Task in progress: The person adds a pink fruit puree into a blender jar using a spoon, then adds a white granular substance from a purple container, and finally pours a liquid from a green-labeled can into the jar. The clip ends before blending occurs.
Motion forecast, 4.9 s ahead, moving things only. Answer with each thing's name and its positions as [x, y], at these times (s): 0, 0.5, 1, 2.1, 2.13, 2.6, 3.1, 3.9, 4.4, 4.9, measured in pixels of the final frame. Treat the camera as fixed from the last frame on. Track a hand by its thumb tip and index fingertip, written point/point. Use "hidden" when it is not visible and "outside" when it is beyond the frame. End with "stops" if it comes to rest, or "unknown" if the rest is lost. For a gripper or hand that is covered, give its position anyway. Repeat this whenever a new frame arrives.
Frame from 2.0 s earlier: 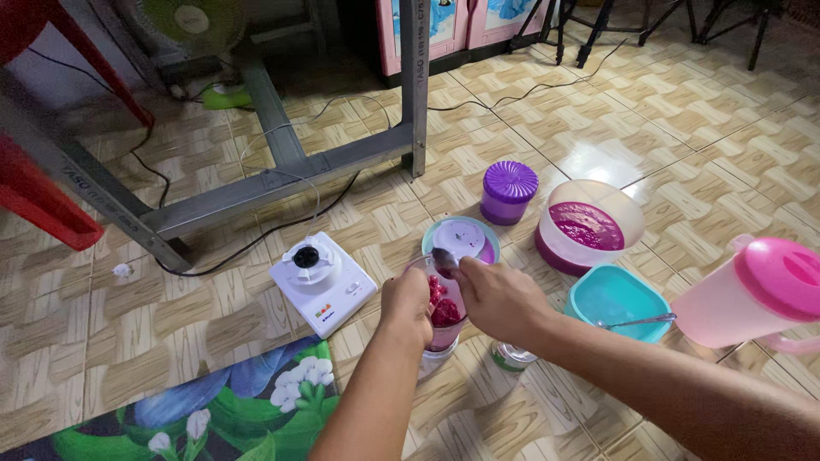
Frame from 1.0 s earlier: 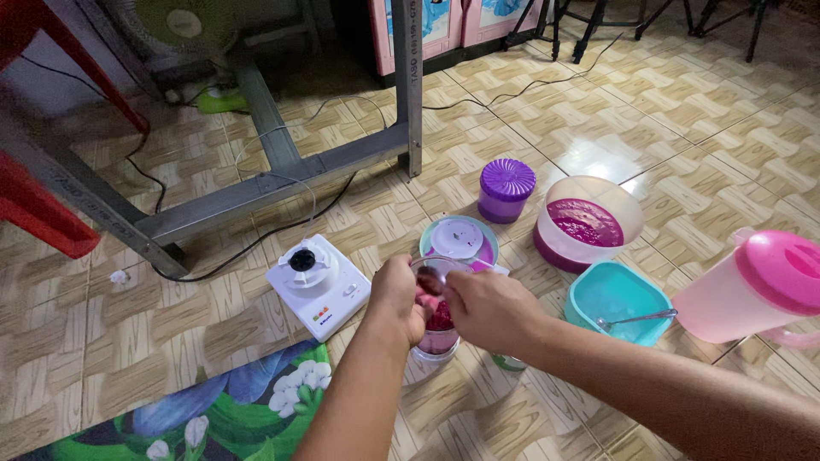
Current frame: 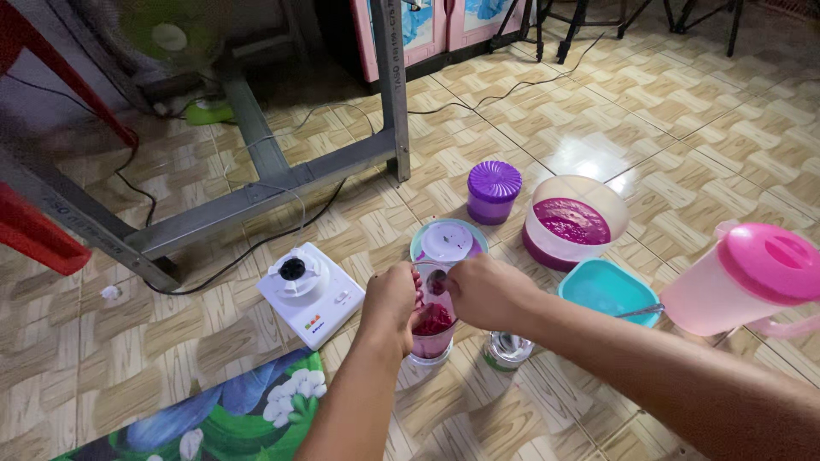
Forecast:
metal spoon stained with pink puree: [439, 282] [442, 271] [446, 277] [444, 275] [446, 281] [433, 278] [444, 285] [429, 268] [420, 275] [444, 287]
left hand: [412, 267]/[421, 272] [413, 273]/[428, 276] [408, 274]/[422, 269] [402, 261]/[423, 262] [402, 262]/[424, 262] [402, 260]/[425, 271] [396, 253]/[412, 270] [396, 261]/[418, 280] [390, 262]/[424, 289] [393, 261]/[422, 278]
right hand: [450, 287]/[459, 296] [456, 276]/[460, 279] [459, 281]/[459, 285] [458, 283]/[453, 298] [456, 285]/[457, 298] [445, 279]/[448, 283] [455, 288]/[458, 292] [438, 274]/[442, 277] [441, 290]/[442, 291] [461, 294]/[467, 297]

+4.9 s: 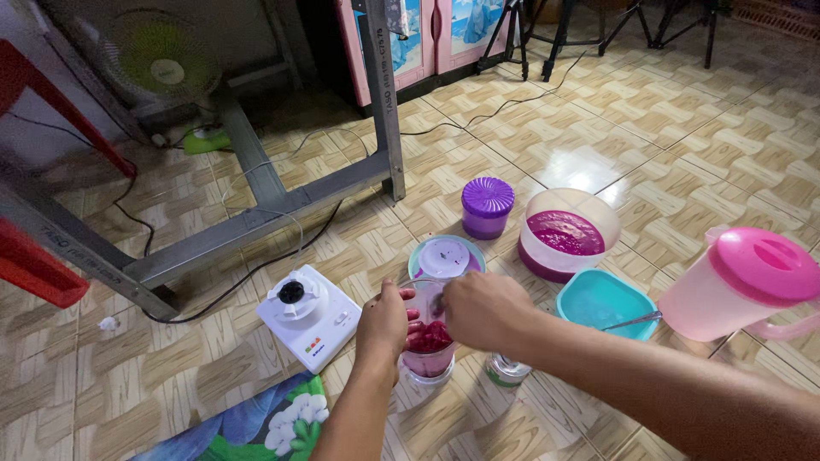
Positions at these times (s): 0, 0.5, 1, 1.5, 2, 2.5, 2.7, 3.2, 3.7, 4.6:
metal spoon stained with pink puree: [438, 305] [433, 295] [420, 294] [431, 306] [442, 307] [448, 311] [453, 314] [485, 262] [469, 275] [463, 282]
left hand: [387, 281]/[417, 296] [393, 286]/[412, 298] [396, 287]/[412, 303] [398, 289]/[414, 299] [397, 288]/[412, 292] [400, 285]/[413, 296] [401, 285]/[414, 291] [423, 291]/[438, 293] [453, 211]/[458, 219] [452, 234]/[450, 236]
right hand: [455, 311]/[462, 314] [448, 289]/[451, 293] [436, 299]/[445, 302] [442, 307]/[451, 312] [454, 311]/[456, 304] [470, 322]/[460, 313] [471, 320]/[466, 312] [505, 271]/[501, 275] [490, 281]/[480, 280] [485, 272]/[488, 273]

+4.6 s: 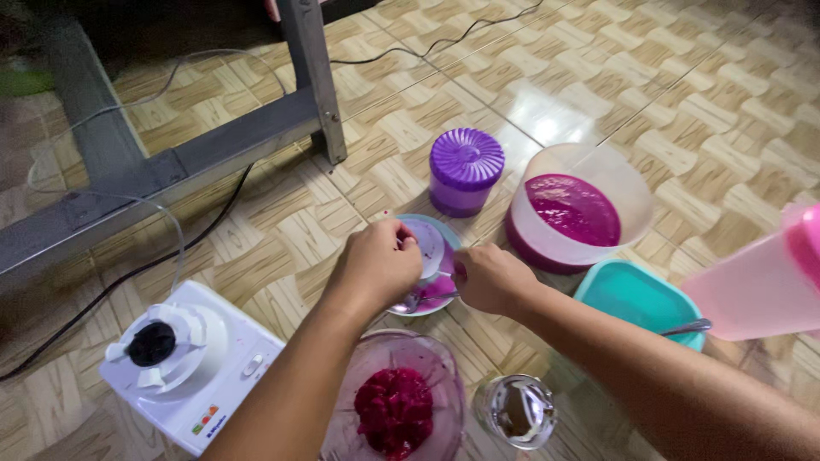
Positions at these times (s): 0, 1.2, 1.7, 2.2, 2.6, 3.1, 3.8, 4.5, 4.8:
purple plastic container: [463, 187] [463, 187] [463, 187] [463, 187] [474, 184] [497, 143] [724, 458] [762, 393] [761, 374]
purple ribbed lid: [466, 156] [466, 156] [466, 156] [466, 156] [478, 154] [494, 112] [790, 460] outside [798, 303]
left hand: [412, 237]/[408, 236] [492, 167]/[514, 177] [542, 151]/[516, 84] [484, 174]/[500, 106] [486, 192]/[490, 129] [515, 162]/[512, 72] outside outside outside/[728, 187]
right hand: [458, 278]/[462, 278] [602, 262]/[617, 254] [548, 172]/[554, 167] [561, 153]/[553, 156] [554, 164]/[543, 160] [588, 132]/[576, 144] [731, 356]/[643, 318] [788, 350]/[691, 309] outside/[709, 275]

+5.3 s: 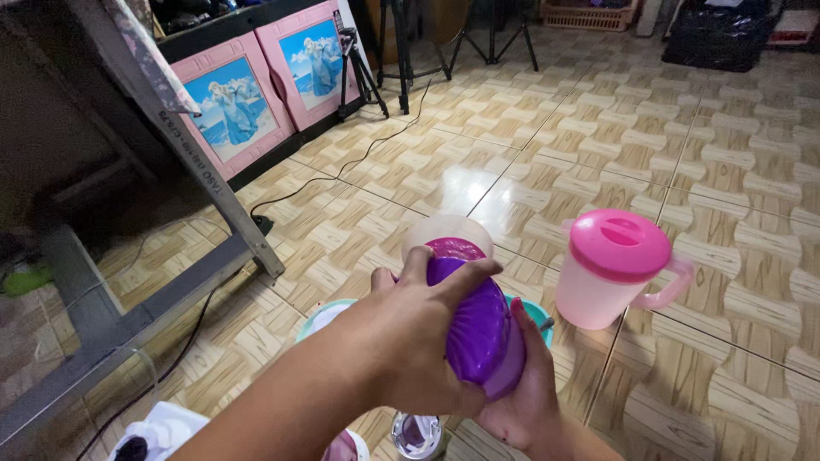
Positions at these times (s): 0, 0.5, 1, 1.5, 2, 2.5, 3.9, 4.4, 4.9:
long metal spoon: [547, 325] [547, 325] [547, 325] [547, 325] [547, 325] [514, 346] [194, 377] [200, 411] [213, 402]
purple plastic container: [497, 343] [489, 353] [514, 349] [501, 359] [473, 403] [433, 397] [203, 399] [123, 445] [140, 431]
purple ribbed lid: [469, 325] [432, 325] hidden hidden hidden hidden hidden hidden hidden
left hand: [472, 410]/[482, 260] [471, 369]/[417, 265] [447, 434]/[404, 372] [440, 445]/[414, 392] [413, 429]/[405, 377] [380, 430]/[366, 376] [163, 419]/[150, 375] [109, 453]/[76, 418] [131, 437]/[96, 410]
right hand: [518, 305]/[456, 297] [523, 324]/[448, 320] [558, 334]/[485, 340] [548, 345]/[481, 349] [534, 353]/[485, 346] [526, 343]/[528, 323] [230, 349]/[235, 339] [219, 382]/[222, 397] [239, 367]/[227, 385]

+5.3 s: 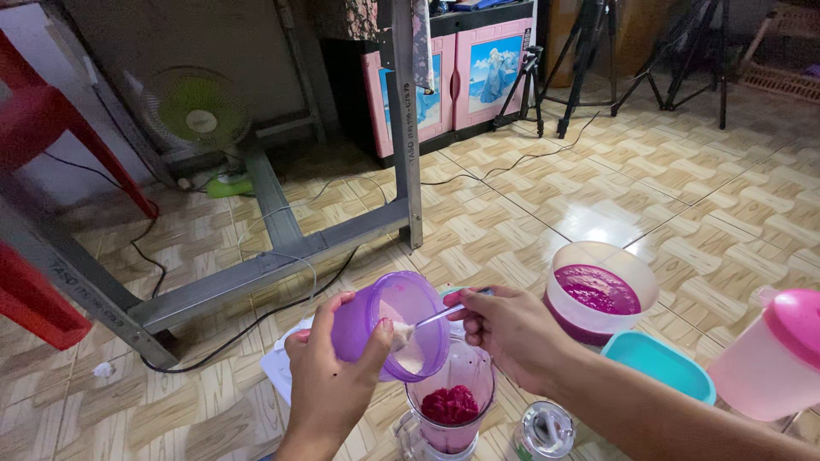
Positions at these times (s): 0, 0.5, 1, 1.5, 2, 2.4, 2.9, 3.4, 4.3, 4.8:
long metal spoon: [436, 316] [467, 320] [474, 366] [477, 309] [460, 330] [456, 316] [463, 302] [494, 327] [475, 301] [446, 316]
purple plastic container: [392, 327] [386, 320] [375, 316] [399, 327] [417, 335] [418, 331] [407, 329] [373, 317] [386, 313] [405, 315]
left hand: [389, 329]/[350, 296] [382, 319]/[346, 299] [366, 310]/[337, 299] [399, 332]/[363, 297] [423, 340]/[382, 300] [428, 338]/[382, 294] [414, 332]/[369, 294] [366, 309]/[332, 299] [384, 311]/[346, 289] [407, 316]/[368, 288]
right hand: [465, 295]/[451, 304] [516, 297]/[497, 306] [495, 374]/[486, 362] [520, 304]/[503, 300] [477, 316]/[464, 323] [482, 299]/[465, 308] [510, 279]/[491, 291] [544, 305]/[524, 313] [521, 289]/[502, 291] [464, 298]/[450, 308]

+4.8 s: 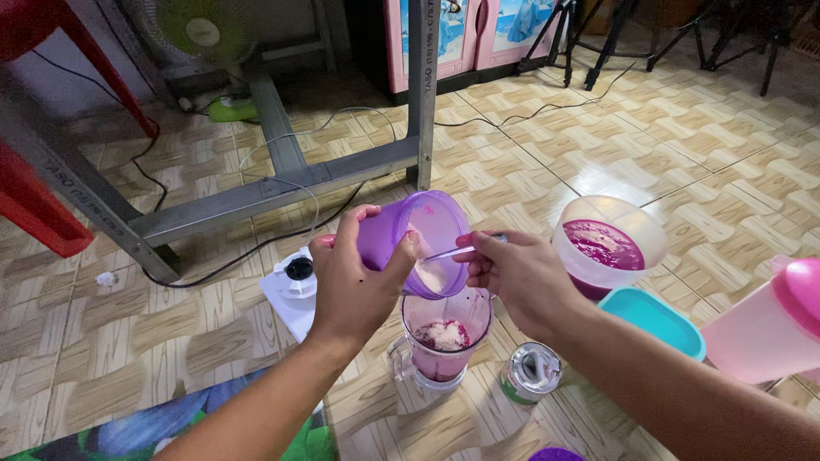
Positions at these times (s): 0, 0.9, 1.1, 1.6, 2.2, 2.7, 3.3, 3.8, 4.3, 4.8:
long metal spoon: [455, 252] [488, 285] [471, 313] [483, 334] [575, 298] [657, 370] [657, 370] hidden hidden hidden
purple plastic container: [414, 243] [366, 240] [367, 238] [380, 242] [394, 243] [582, 230] [647, 286] [653, 376] [646, 381] [664, 396]
purple ribbed lid: [555, 456] [555, 456] [555, 456] [555, 456] [555, 456] [555, 456] outside [787, 325] [705, 343] [740, 358]
left hand: [416, 244]/[377, 213] [349, 219]/[320, 224] [347, 219]/[325, 227] [362, 225]/[335, 225] [361, 227]/[351, 228] [545, 208]/[523, 211] [617, 260]/[595, 268] [610, 321]/[600, 321] [595, 299]/[588, 308] [592, 340]/[598, 341]
right hand: [477, 234]/[461, 243] [540, 263]/[517, 274] [501, 321]/[486, 310] [520, 359]/[493, 342] [644, 300]/[624, 298] [697, 389]/[730, 381] outside [789, 342]/outside [750, 393]/[759, 340] [783, 373]/[748, 340]

